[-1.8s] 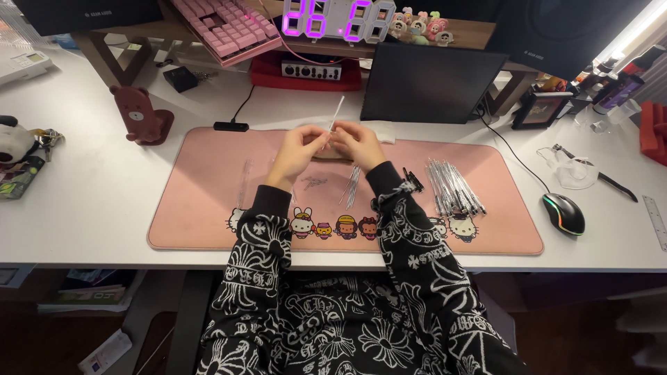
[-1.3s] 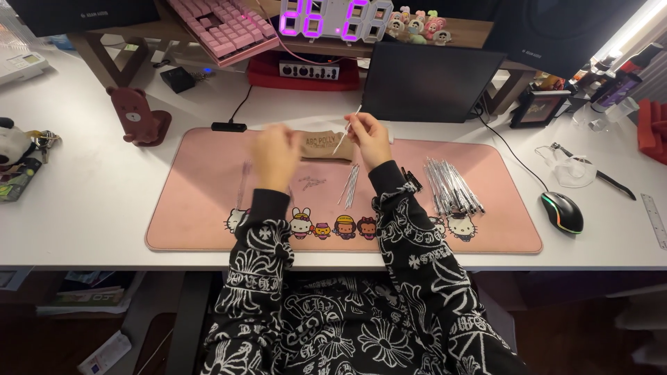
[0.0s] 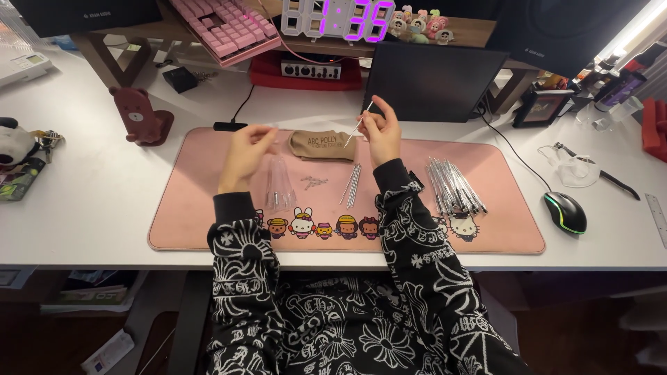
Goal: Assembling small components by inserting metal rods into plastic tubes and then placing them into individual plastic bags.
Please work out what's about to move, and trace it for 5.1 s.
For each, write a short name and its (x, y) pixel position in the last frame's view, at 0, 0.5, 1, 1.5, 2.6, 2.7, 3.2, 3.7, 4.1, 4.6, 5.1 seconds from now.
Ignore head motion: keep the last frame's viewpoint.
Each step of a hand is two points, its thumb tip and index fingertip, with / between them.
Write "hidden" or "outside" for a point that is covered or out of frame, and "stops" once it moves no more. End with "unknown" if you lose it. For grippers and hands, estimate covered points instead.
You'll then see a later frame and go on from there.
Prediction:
thin white pen refill: (359, 124) (358, 124) (358, 122) (349, 125) (322, 160) (322, 160) (319, 163) hidden hidden hidden hidden
clear plastic pen barrel: hidden (327, 165) (327, 166) (326, 167) (320, 167) (319, 167) (317, 168) (315, 165) (314, 163) (313, 160) hidden
left hand: (278, 130)/(275, 127) (337, 149)/(341, 145) (336, 151)/(340, 148) (336, 151)/(340, 148) (329, 143)/(333, 141) (328, 142)/(333, 140) (327, 139)/(331, 137) (322, 136)/(326, 134) (321, 135)/(326, 133) (317, 133)/(319, 131) (262, 135)/(256, 135)
right hand: (365, 113)/(373, 97) (371, 110)/(379, 96) (371, 109)/(379, 95) (358, 114)/(364, 99) (335, 124)/(333, 122) (333, 127)/(331, 123) (332, 128)/(329, 127) (326, 132)/(323, 124) (323, 136)/(320, 124) (328, 133)/(323, 119) (380, 140)/(383, 138)

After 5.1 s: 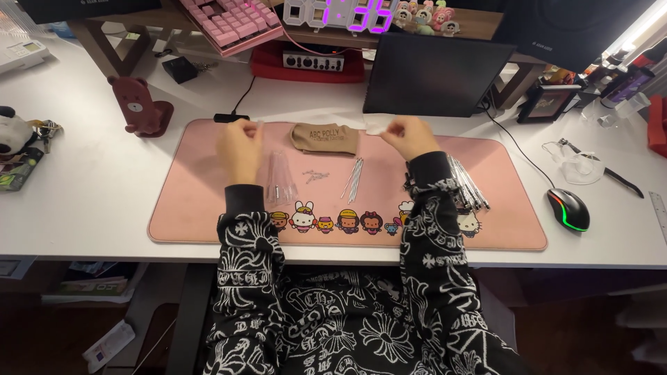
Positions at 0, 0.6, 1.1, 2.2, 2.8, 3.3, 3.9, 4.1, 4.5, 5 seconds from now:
small black pen plunger: hidden hidden hidden (323, 114) (287, 107) hidden hidden hidden hidden hidden
tan fabric pouch: (324, 139) (324, 139) (324, 139) (324, 139) (308, 138) (345, 121) (344, 129) stops
left hand: (263, 128)/(257, 128) (247, 156)/(243, 152) (250, 153)/(243, 151) (322, 128)/(324, 127) (287, 120)/(292, 121) (338, 124)/(341, 126) (339, 128)/(339, 132) stops
right hand: (383, 134)/(386, 132) (406, 161)/(413, 158) (402, 161)/(411, 157) (328, 106)/(326, 106) (304, 130)/(307, 129) (346, 110)/(341, 107) (346, 117)/(340, 121) (337, 121)/(336, 121) (337, 121)/(335, 122) (346, 116)/(341, 117)

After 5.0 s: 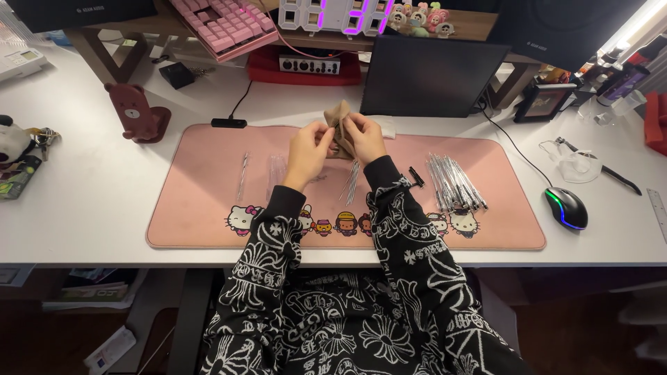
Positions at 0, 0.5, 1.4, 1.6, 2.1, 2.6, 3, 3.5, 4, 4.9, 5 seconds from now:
left hand: (334, 131)/(335, 136) (326, 124)/(327, 130) (329, 124)/(328, 127) (329, 126)/(328, 130) (332, 126)/(331, 130) (330, 126)/(329, 129) (333, 126)/(332, 129) (330, 122)/(329, 130) (326, 119)/(327, 125) (319, 113)/(319, 113) (313, 112)/(314, 111)

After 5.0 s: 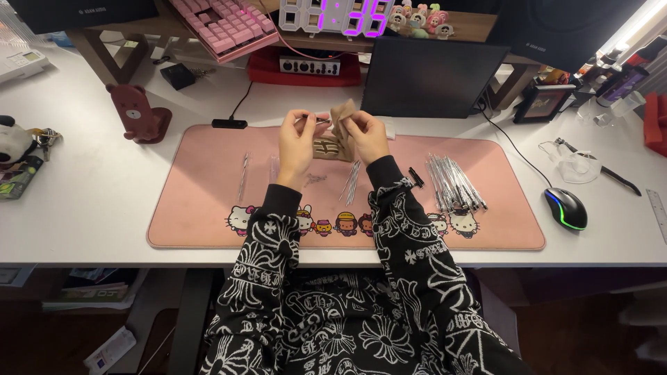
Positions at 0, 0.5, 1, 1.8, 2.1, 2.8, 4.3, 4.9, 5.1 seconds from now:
left hand: (312, 113)/(313, 112) (338, 126)/(332, 126) (331, 125)/(340, 144) (330, 122)/(335, 141) (328, 128)/(333, 142) (332, 127)/(336, 138) (342, 133)/(335, 137) (322, 118)/(328, 129) (315, 114)/(322, 125)
right hand: (342, 117)/(341, 116) (340, 121)/(338, 121) (343, 119)/(339, 123) (340, 119)/(339, 121) (340, 118)/(339, 118) (342, 115)/(342, 118) (344, 114)/(344, 117) (354, 112)/(354, 110) (335, 125)/(336, 112)

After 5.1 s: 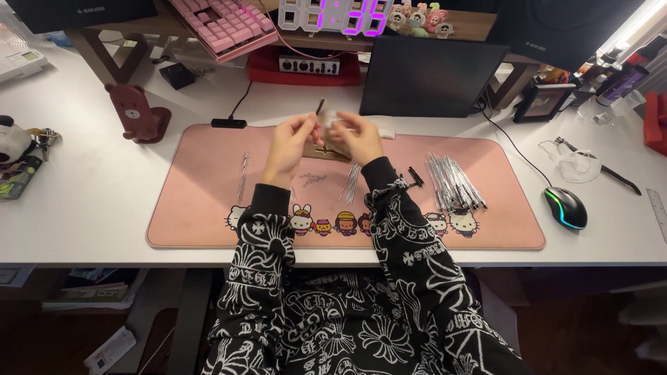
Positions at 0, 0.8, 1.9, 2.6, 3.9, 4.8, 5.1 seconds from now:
clear plastic pen barrel: (244, 175) hidden (321, 161) (326, 165) (315, 164) (327, 148) (326, 149)
small black pen plunger: (320, 107) (338, 123) (344, 123) (341, 126) (327, 131) (338, 111) (337, 112)
left hand: (314, 114)/(321, 125) (248, 138)/(240, 135) (327, 139)/(326, 132) (335, 148)/(334, 140) (325, 138)/(324, 132) (331, 146)/(332, 143) (331, 147)/(331, 142)
right hand: (334, 125)/(335, 111) (345, 115)/(345, 105) (351, 109)/(352, 103) (347, 111)/(348, 106) (329, 122)/(326, 117) (337, 115)/(340, 101) (333, 120)/(338, 103)

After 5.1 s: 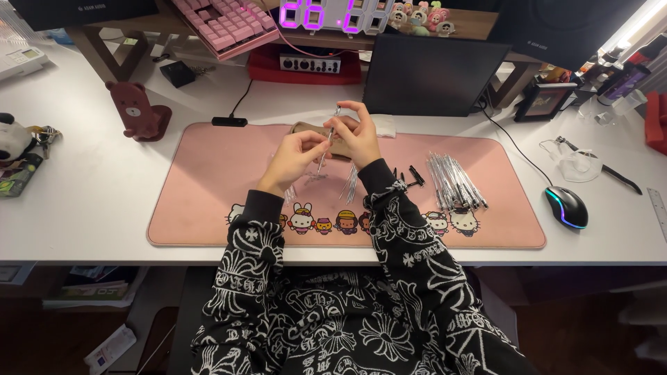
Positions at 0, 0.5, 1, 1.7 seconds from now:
clear plastic pen barrel: (326, 148) (325, 139) (325, 124) (294, 118)
small black pen plunger: (338, 111) (340, 109) (357, 110) (321, 132)
left hand: (331, 146)/(332, 141) (326, 141)/(326, 135) (304, 118)/(316, 123) (292, 115)/(299, 113)
right hand: (333, 119)/(338, 102) (331, 119)/(343, 96) (343, 113)/(356, 98) (319, 137)/(318, 124)

